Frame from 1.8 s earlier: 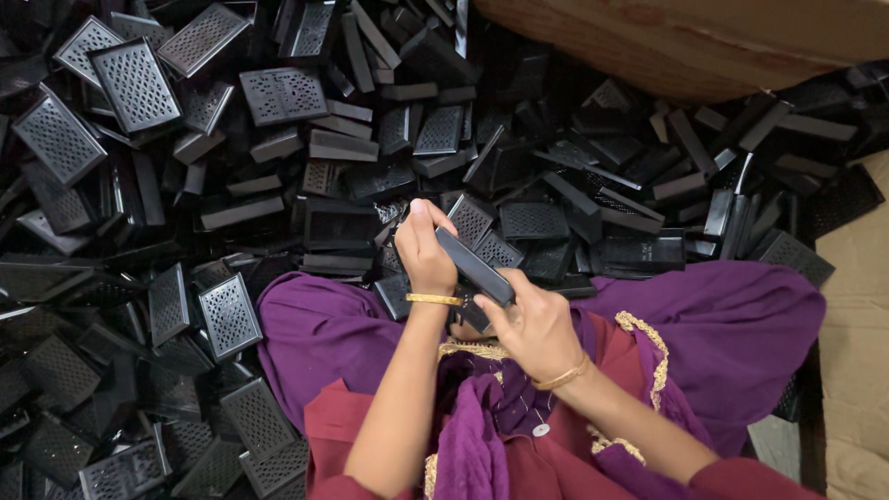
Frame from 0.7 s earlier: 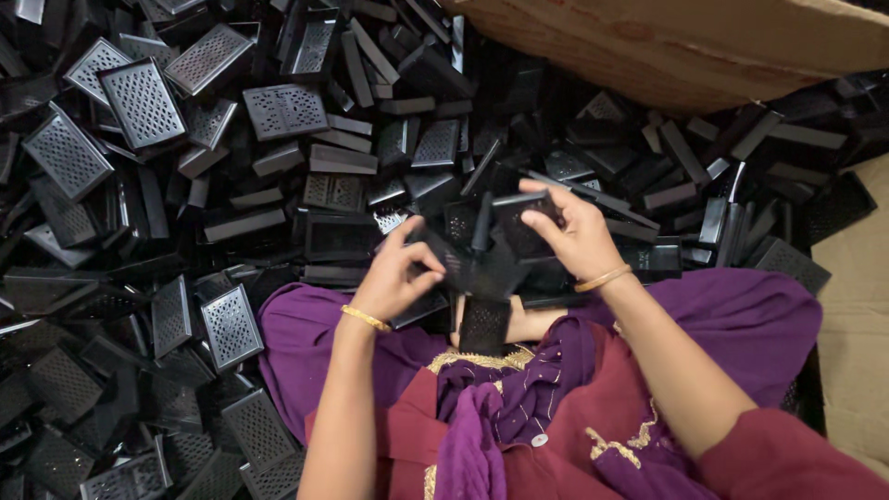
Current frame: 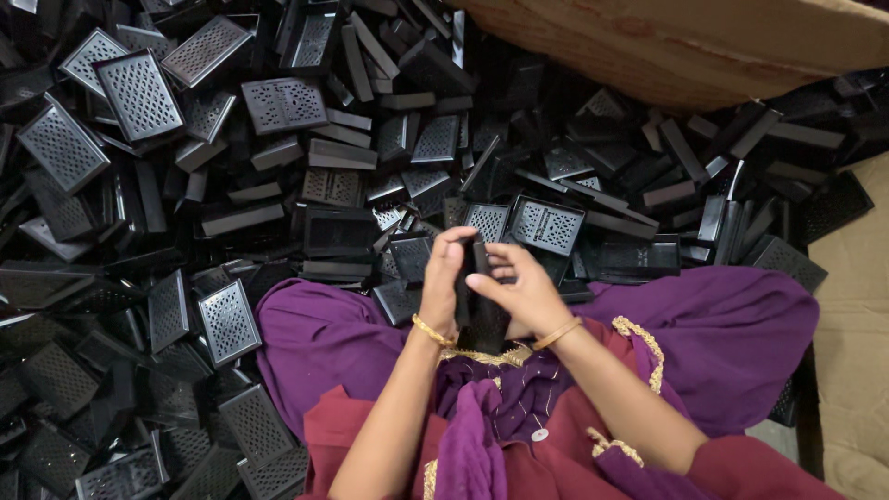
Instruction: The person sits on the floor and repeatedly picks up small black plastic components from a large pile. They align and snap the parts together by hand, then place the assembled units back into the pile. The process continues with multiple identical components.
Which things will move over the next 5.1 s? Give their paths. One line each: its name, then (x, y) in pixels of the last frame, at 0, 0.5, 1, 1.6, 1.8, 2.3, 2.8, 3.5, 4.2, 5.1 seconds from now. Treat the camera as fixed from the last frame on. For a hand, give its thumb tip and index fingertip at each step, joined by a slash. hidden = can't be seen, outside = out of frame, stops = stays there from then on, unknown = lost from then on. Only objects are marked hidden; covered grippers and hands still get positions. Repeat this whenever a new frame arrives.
black perforated plastic tray: (464, 282) (474, 268) (473, 249) (492, 264) (497, 262) (472, 241) hidden hidden hidden hidden
black plastic cover: (481, 272) (484, 264) (499, 263) (502, 262) (506, 259) (477, 237) hidden hidden hidden hidden
black perforated plastic tray: hidden hidden hidden hidden hidden hidden (506, 262) (471, 235) (496, 233) (476, 245)
black plastic cover: (546, 225) (546, 225) (546, 225) (546, 225) (546, 225) (546, 225) (536, 221) (601, 219) (564, 237) (486, 241)
left hand: (456, 246)/(470, 230) (457, 239)/(483, 217) (448, 236)/(474, 198) (484, 255)/(505, 230) (455, 227)/(474, 219) (423, 224)/(448, 220) (492, 239)/(496, 233) (509, 240)/(500, 235) (476, 238)/(471, 196) (454, 221)/(475, 209)
right hand: (472, 283)/(483, 245) (478, 279)/(493, 261) (483, 290)/(511, 235) (492, 284)/(508, 235) (495, 286)/(511, 230) (506, 254)/(509, 218) (543, 249)/(536, 209) (594, 244)/(595, 219) (565, 252)/(578, 224) (486, 279)/(498, 236)

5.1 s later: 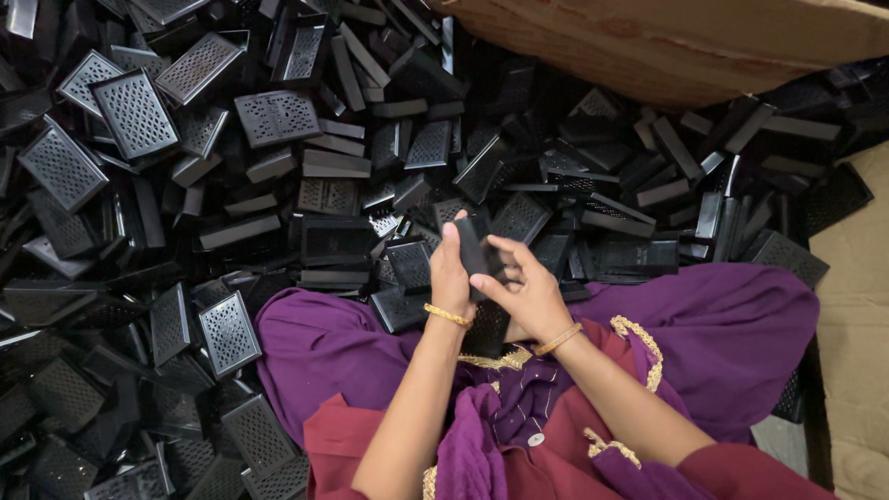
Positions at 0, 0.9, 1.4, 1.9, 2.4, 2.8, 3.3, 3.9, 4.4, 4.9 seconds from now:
black perforated plastic tray: (468, 250) (481, 254) (520, 102) hidden hidden hidden hidden hidden hidden hidden
black plastic cover: (479, 246) (484, 248) (525, 99) hidden hidden hidden hidden hidden hidden hidden
black perforated plastic tray: hidden hidden (402, 196) (401, 202) (456, 237) (468, 250) (477, 253) (477, 258) (472, 268) outside
black plastic case half: hidden hidden (499, 269) (487, 283) (505, 260) (489, 250) (492, 251) (491, 258) (479, 267) outside
left hand: (446, 227)/(468, 214) (433, 229)/(460, 223) (431, 224)/(430, 211) (385, 210)/(372, 186) (446, 242)/(440, 203) (429, 222)/(461, 206) (444, 218)/(482, 200) (451, 225)/(486, 210) (422, 209)/(455, 237) (483, 271)/(486, 260)
right hand: (479, 284)/(490, 241) (494, 282)/(503, 252) (560, 138)/(557, 130) (496, 264)/(479, 250) (499, 251)/(500, 228) (485, 276)/(482, 223) (475, 285)/(498, 222) (480, 294)/(497, 236) (480, 301)/(479, 272) (635, 51)/(616, 42)

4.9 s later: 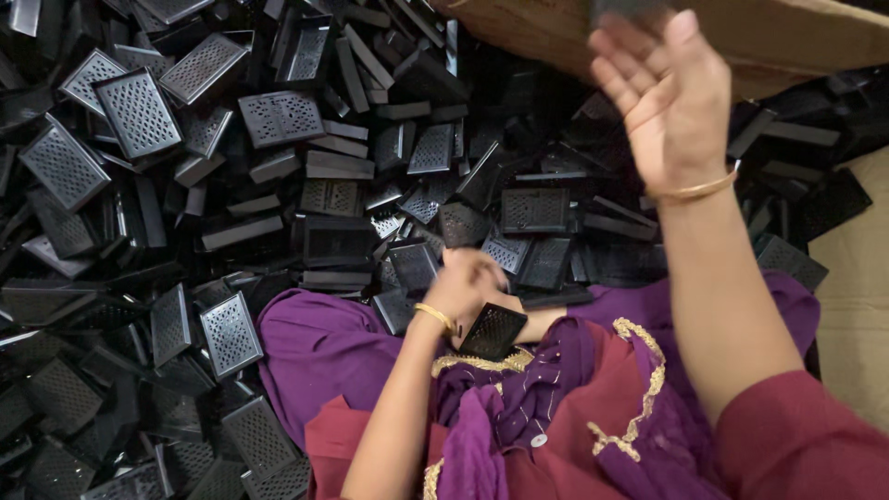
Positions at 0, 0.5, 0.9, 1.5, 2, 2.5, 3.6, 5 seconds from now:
black perforated plastic tray: (492, 332) (461, 273) (448, 268) (472, 258) (505, 267) (514, 279) hidden hidden
black plastic cover: (535, 210) (535, 212) (593, 210) (502, 302) (511, 271) (516, 278) hidden hidden
black perforated plastic tray: (463, 225) (463, 225) (463, 225) (463, 225) (463, 225) (463, 225) (460, 226) (408, 284)
left hand: (484, 274)/(487, 263) (451, 249)/(450, 235) (415, 248)/(429, 219) (424, 229)/(463, 211) (458, 232)/(491, 215) (474, 240)/(507, 227) (496, 235)/(488, 214) (383, 245)/(400, 229)
right hand: (636, 63)/(617, 54) (524, 234)/(514, 191) (581, 225)/(626, 207) (487, 324)/(507, 275) (494, 298)/(519, 249) (498, 298)/(519, 252) (564, 208)/(558, 194) (419, 266)/(426, 244)

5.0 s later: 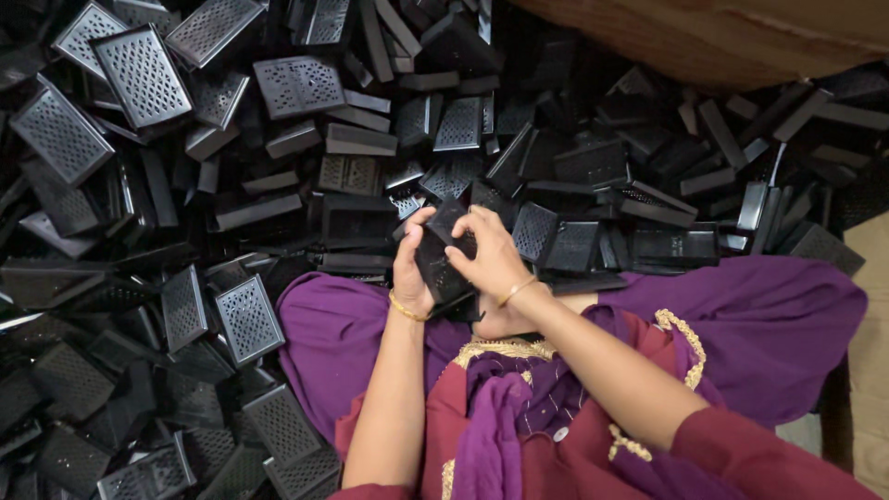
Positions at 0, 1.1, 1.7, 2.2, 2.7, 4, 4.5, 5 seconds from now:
black perforated plastic tray: (439, 271) (443, 261) (434, 252) hidden hidden hidden hidden hidden
black plastic cover: (453, 231) (450, 256) (438, 246) hidden hidden hidden hidden hidden
left hand: (413, 229)/(430, 212) (413, 230)/(443, 209) (394, 220)/(416, 225) (385, 225)/(407, 216) (298, 229)/(311, 212) (285, 227)/(301, 205) (291, 226)/(305, 204) (323, 222)/(335, 208)
right hand: (450, 252)/(458, 229) (439, 273)/(458, 228) (447, 272)/(450, 241) unknown

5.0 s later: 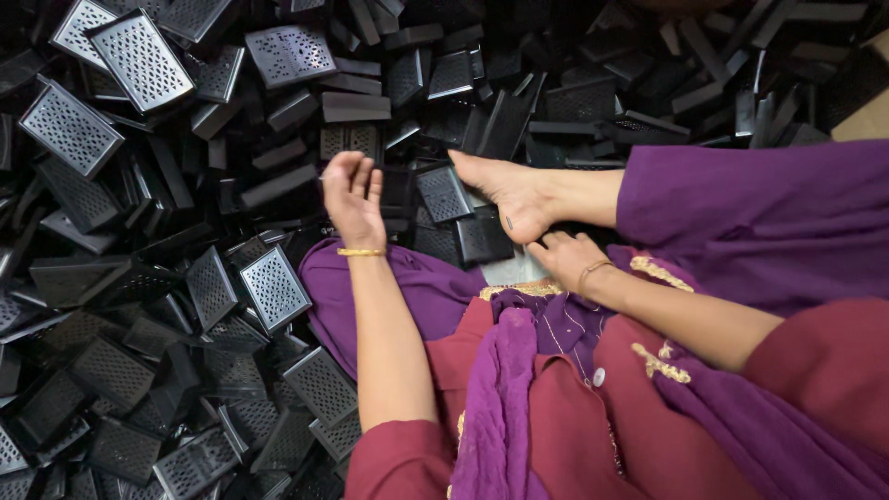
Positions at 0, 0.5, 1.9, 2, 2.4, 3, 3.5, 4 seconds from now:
black plastic cover: hidden (437, 180) (553, 7) (560, 13) (543, 17) (492, 44) (459, 76) (462, 105)
left hand: (345, 168)/(353, 156) (470, 236)/(474, 197) (582, 38)/(509, 40) (590, 37)/(515, 38) (571, 41)/(505, 38) (531, 56)/(451, 16) (484, 87)/(428, 36) (461, 91)/(441, 66)
right hand: (545, 281)/(531, 246) (581, 190)/(552, 170) (578, 277)/(565, 265) (566, 275)/(550, 264) (559, 251)/(547, 252) (535, 241)/(522, 237) (544, 207)/(537, 203) (554, 134)/(529, 111)

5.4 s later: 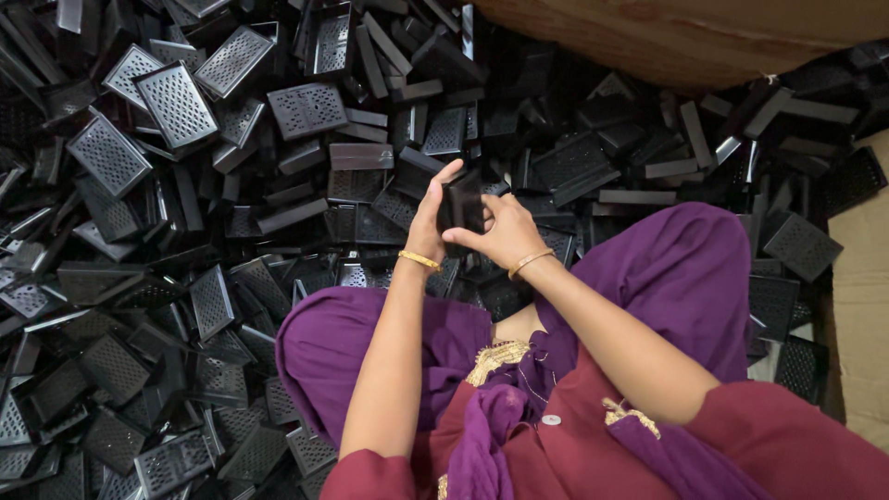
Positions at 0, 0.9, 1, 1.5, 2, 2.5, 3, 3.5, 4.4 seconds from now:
black plastic cover: (458, 206) (453, 250) (449, 240) (524, 60) hidden hidden hidden hidden hidden
black perforated plastic tray: (469, 211) (457, 253) (453, 243) (527, 64) hidden hidden hidden hidden hidden
black plastic case half: (421, 169) (421, 169) (421, 169) (431, 174) (444, 182) (450, 212) (470, 236) (437, 181) (439, 191)
black plastic case half: hidden hidden hidden hidden (494, 251) (504, 260) (501, 243) (791, 397) hidden
left hand: (432, 181)/(458, 163) (430, 187)/(454, 213) (416, 187)/(440, 211) (418, 179)/(406, 158) (418, 190)/(411, 177) (423, 188)/(421, 180) (456, 204)/(460, 197) (410, 193)/(408, 175) (439, 217)/(433, 172)
right hand: (449, 239)/(477, 205) (454, 266)/(454, 272) (448, 278)/(460, 267) (540, 112)/(551, 109) (497, 290)/(488, 272) (532, 248)/(535, 230) (497, 225)/(497, 207) (764, 420)/(768, 389) (592, 202)/(589, 193)

